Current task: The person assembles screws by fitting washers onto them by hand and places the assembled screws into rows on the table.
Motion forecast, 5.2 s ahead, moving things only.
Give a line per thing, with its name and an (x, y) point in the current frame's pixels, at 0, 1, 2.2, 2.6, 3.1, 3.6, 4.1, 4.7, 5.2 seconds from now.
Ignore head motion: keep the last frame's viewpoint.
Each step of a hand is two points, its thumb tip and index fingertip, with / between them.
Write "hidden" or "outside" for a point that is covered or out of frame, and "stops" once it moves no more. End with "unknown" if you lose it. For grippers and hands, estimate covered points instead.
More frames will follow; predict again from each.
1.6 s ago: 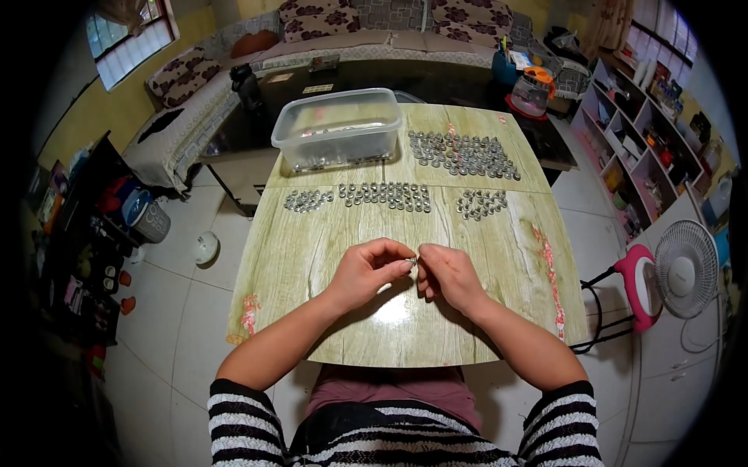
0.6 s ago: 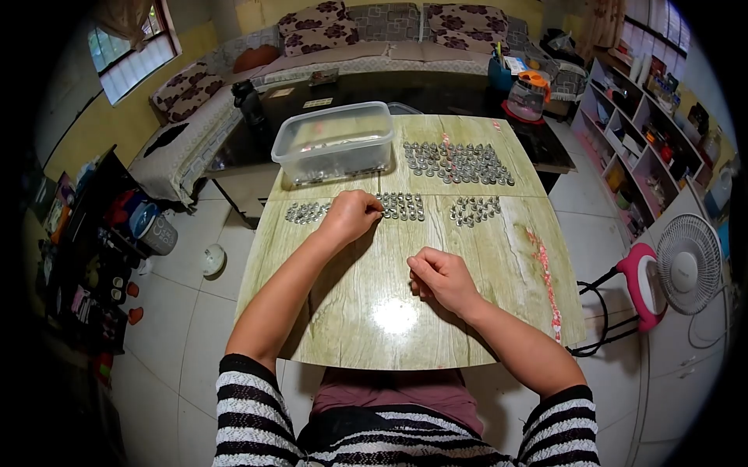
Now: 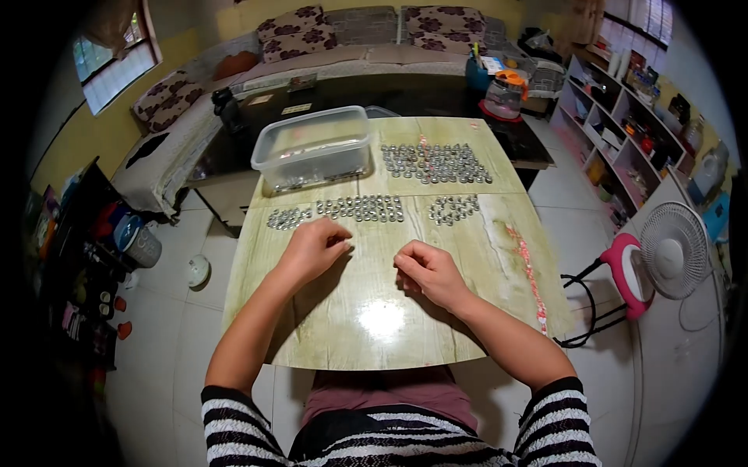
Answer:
small silver screw: hidden (478, 207) (395, 266) (378, 263) stops
small metal washer: hidden hidden (333, 230) (374, 265) stops
left hand: (345, 245)/(345, 235) (318, 247)/(316, 239) (327, 235)/(328, 229) (370, 272)/(371, 260) (371, 268)/(374, 256) (372, 271)/(372, 261) stops
right hand: (399, 257)/(401, 268) (479, 207)/(485, 206) (400, 271)/(397, 266) (385, 264)/(386, 257) (383, 268)/(384, 260) (384, 268)/(384, 264) (387, 261)/(385, 262) (385, 264)/(383, 269) (385, 259)/(385, 276)

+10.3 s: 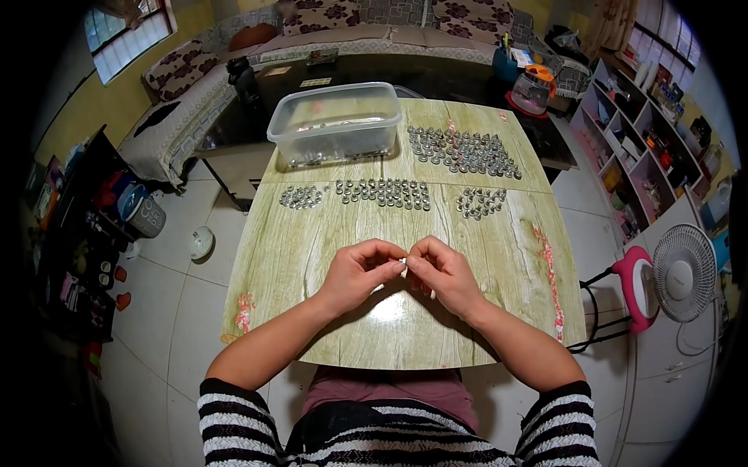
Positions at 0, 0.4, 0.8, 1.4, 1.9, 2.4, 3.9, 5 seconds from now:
small silver screw: (404, 260) (404, 260) (407, 262) (378, 229) (374, 199) stops
small metal washer: (403, 260) (403, 260) (405, 262) (378, 229) (374, 200) stops
small silver screw: hidden hidden hidden hidden hidden hidden (503, 191) (414, 267)
right hand: (413, 255)/(412, 269) (412, 254)/(411, 270) (412, 255)/(411, 276) (413, 251)/(415, 273) (410, 257)/(414, 278) (409, 258)/(415, 279) (507, 194)/(507, 184) (420, 270)/(419, 263)

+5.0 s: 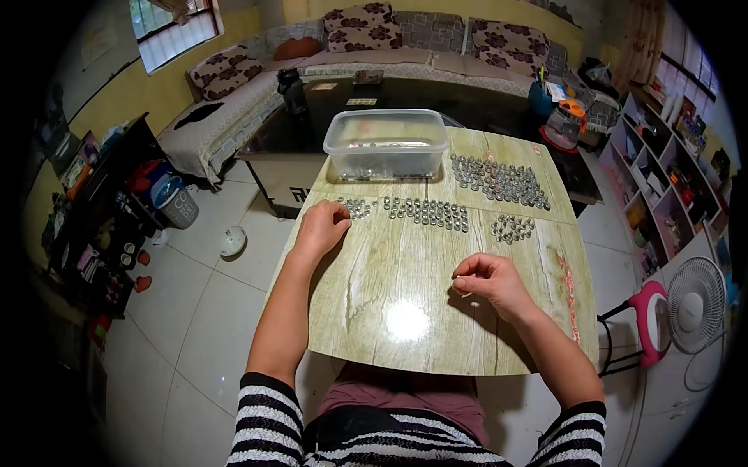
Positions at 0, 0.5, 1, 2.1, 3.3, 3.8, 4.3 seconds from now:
small metal washer: hidden (351, 220) (423, 249) (445, 270) stops
left hand: (347, 223)/(344, 217) (348, 225)/(347, 222) (417, 253)/(418, 246) (441, 273)/(443, 267) stops
right hand: (459, 281)/(458, 275) (458, 283)/(457, 276) (454, 277)/(456, 272) (452, 273)/(453, 269) (450, 277)/(451, 273) (453, 270)/(447, 281) (456, 266)/(450, 285)

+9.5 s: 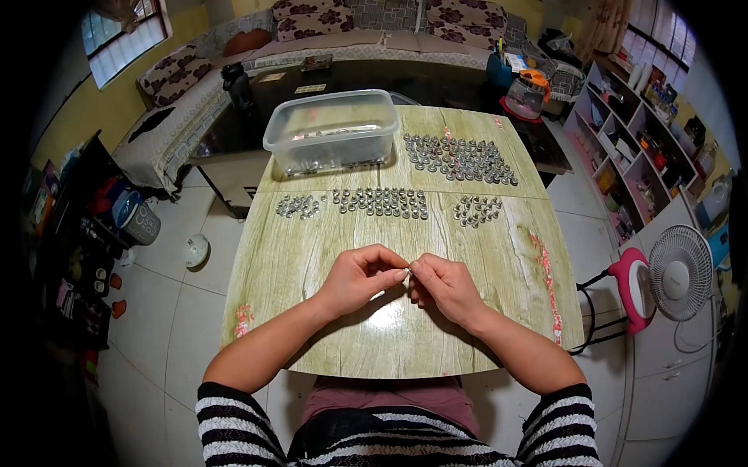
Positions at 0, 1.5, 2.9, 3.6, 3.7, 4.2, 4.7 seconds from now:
small silver screw: (408, 270) (406, 269) (405, 268) (363, 220) (361, 211) stops
small metal washer: (407, 270) (405, 269) (403, 268) (363, 220) (361, 211) stops
left hand: (400, 273)/(401, 266) (401, 273)/(402, 267) (398, 270)/(402, 265) (357, 222)/(358, 216) (355, 215)/(357, 208) stops

